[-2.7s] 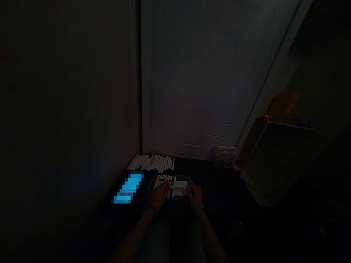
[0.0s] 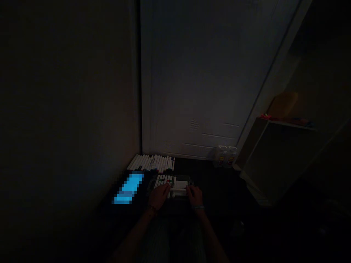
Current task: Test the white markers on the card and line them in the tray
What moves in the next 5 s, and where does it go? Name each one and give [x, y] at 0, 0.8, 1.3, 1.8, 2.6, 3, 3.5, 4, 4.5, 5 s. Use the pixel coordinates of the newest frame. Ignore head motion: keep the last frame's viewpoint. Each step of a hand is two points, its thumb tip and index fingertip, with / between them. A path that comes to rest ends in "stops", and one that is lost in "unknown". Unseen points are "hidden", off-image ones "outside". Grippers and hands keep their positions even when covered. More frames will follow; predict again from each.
left hand: [170, 187]/[171, 187] [170, 187]/[171, 186] [169, 186]/[170, 185] [170, 187]/[171, 186] [179, 179]/[179, 175] [178, 180]/[179, 175] [178, 181]/[176, 172] [180, 182]/[180, 174] [179, 183]/[178, 173] [179, 184]/[180, 175]
right hand: [188, 188]/[187, 188] [188, 189]/[187, 188] [185, 192]/[184, 188] [184, 193]/[183, 189] [179, 197]/[179, 194] [179, 197]/[178, 196] stops

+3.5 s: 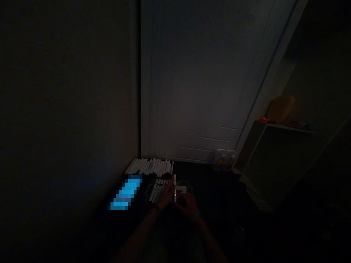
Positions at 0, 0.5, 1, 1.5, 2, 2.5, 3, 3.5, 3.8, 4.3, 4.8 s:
left hand: [177, 186]/[175, 176] [179, 187]/[178, 178] [178, 187]/[177, 177] [178, 188]/[179, 179] [177, 186]/[178, 179] [177, 186]/[177, 178] [178, 187]/[178, 179] [179, 188]/[179, 179] [179, 188]/[179, 179] [181, 190]/[181, 183] [179, 189]/[179, 178]

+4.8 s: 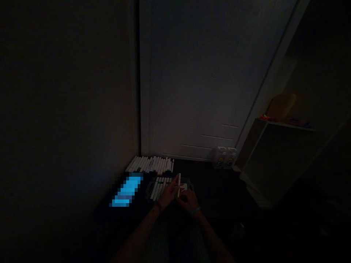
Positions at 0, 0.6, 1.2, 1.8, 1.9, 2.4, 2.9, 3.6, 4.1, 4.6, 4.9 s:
white marker: [179, 186] [179, 185] [179, 186] [179, 185] [179, 185] [184, 182] [185, 182] [186, 183] [182, 180] [178, 194] [179, 191]
left hand: [180, 186]/[179, 175] [178, 185]/[179, 175] [179, 185]/[179, 175] [179, 185]/[178, 174] [178, 184]/[176, 173] [172, 192]/[174, 183] [172, 193]/[174, 187] [172, 193]/[170, 184] [172, 191]/[173, 180] [171, 193]/[173, 187] [170, 191]/[171, 187]
right hand: [178, 198]/[179, 197] [178, 199]/[180, 198] [178, 199]/[179, 198] [179, 198]/[180, 198] [179, 197]/[180, 197] [183, 194]/[183, 193] [184, 193]/[185, 195] stops

